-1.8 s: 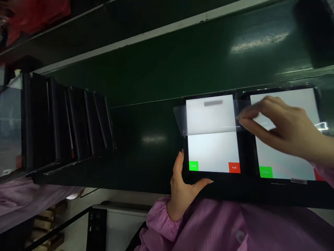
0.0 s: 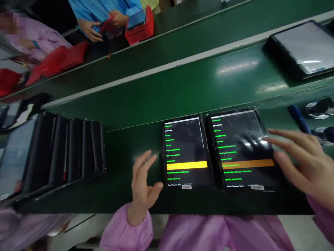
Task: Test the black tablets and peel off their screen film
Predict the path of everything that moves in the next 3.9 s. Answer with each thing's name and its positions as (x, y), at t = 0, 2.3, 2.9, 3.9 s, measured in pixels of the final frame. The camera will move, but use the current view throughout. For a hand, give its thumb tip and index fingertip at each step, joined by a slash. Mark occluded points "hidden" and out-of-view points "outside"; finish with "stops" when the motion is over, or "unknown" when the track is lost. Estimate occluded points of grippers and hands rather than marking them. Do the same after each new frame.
left hand: (164, 178)/(159, 154) (170, 122)/(168, 115) (169, 175)/(162, 160) (170, 137)/(170, 128)
right hand: (269, 148)/(256, 133) (257, 102)/(245, 105) (251, 173)/(241, 170) (222, 126)/(217, 122)

